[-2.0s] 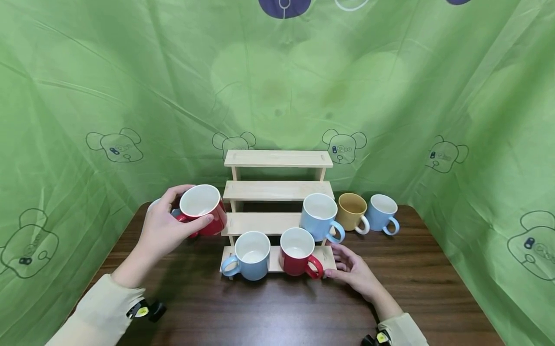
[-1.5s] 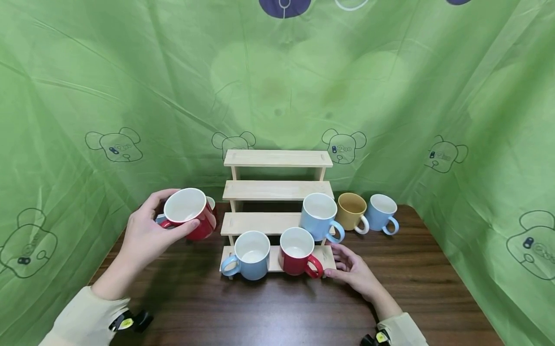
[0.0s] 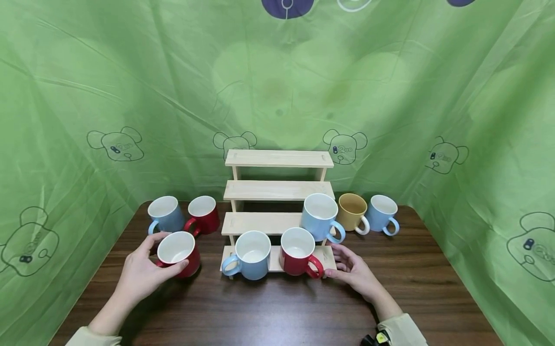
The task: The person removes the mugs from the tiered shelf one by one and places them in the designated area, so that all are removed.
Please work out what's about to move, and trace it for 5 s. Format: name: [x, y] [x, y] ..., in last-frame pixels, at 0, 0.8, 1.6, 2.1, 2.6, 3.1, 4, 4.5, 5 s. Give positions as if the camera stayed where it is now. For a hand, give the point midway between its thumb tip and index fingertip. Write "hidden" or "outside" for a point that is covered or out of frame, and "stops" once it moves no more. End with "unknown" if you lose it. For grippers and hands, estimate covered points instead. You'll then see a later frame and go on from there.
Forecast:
red mug: [179, 254] [181, 257] [187, 249] stops
left hand: [174, 251] [177, 254] [181, 245] [182, 243] [182, 242] [180, 237] [216, 245] [222, 255] [226, 259]

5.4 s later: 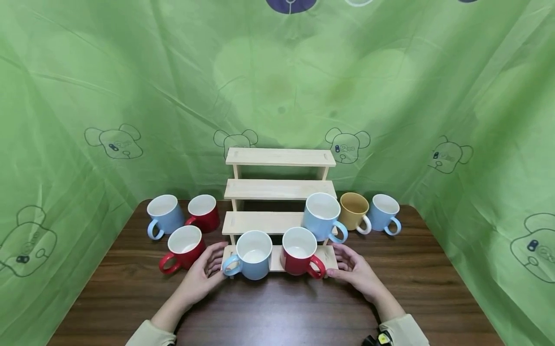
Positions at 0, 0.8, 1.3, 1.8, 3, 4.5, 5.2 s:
light blue mug: [321, 215] [321, 215] [321, 215] [321, 215] [322, 215] [327, 215] [338, 213]
right hand: [328, 259] [341, 250] [345, 224] [338, 213] [321, 214] [328, 213] [339, 210]

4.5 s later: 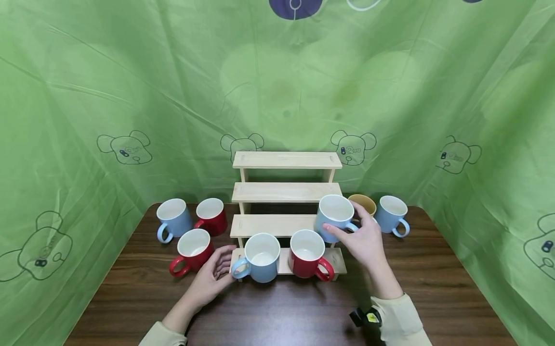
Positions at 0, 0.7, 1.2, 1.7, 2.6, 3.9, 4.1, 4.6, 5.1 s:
light blue mug: [334, 217] [345, 215] [353, 214] [363, 214] [380, 229] [375, 241] [370, 248] stops
right hand: [335, 215] [346, 211] [355, 212] [366, 213] [384, 224] [378, 239] stops

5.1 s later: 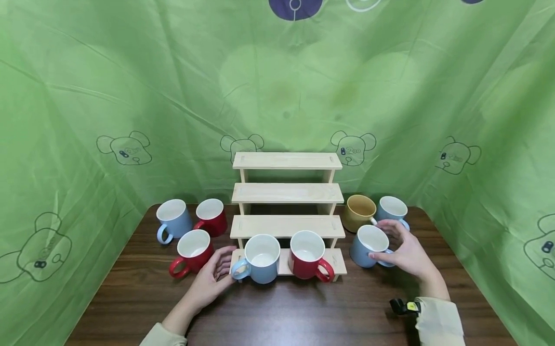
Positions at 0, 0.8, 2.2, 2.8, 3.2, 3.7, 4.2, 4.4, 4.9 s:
red mug: [307, 254] [307, 254] [307, 254] [307, 254] [307, 253] [307, 254] [308, 253] [310, 252] [326, 245]
right hand: [374, 241] [373, 238] [325, 240] [310, 246] [304, 248] [304, 249] [305, 248] [307, 246] [325, 238]

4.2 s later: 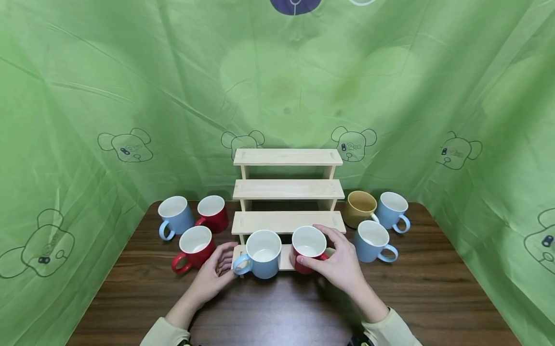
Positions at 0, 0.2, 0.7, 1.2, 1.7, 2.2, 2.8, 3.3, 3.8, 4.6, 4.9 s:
red mug: [309, 249] [311, 248] [327, 241] [368, 227] [406, 221] [422, 225] [421, 235] [413, 239] [410, 240] stops
right hand: [306, 243] [308, 242] [326, 234] [370, 219] [411, 213] [428, 218] [428, 230] [418, 233] [416, 235] stops

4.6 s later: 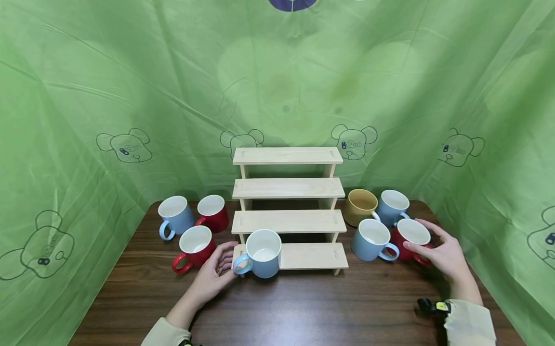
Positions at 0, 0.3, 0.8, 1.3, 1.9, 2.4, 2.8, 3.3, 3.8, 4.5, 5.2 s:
left hand: [236, 258] [236, 258] [236, 258] [236, 258] [236, 257] [232, 254] [232, 247] [240, 239] [259, 249] [266, 250] [266, 251]
right hand: [415, 233] [415, 233] [417, 228] [397, 229] [344, 256] [338, 258] stops

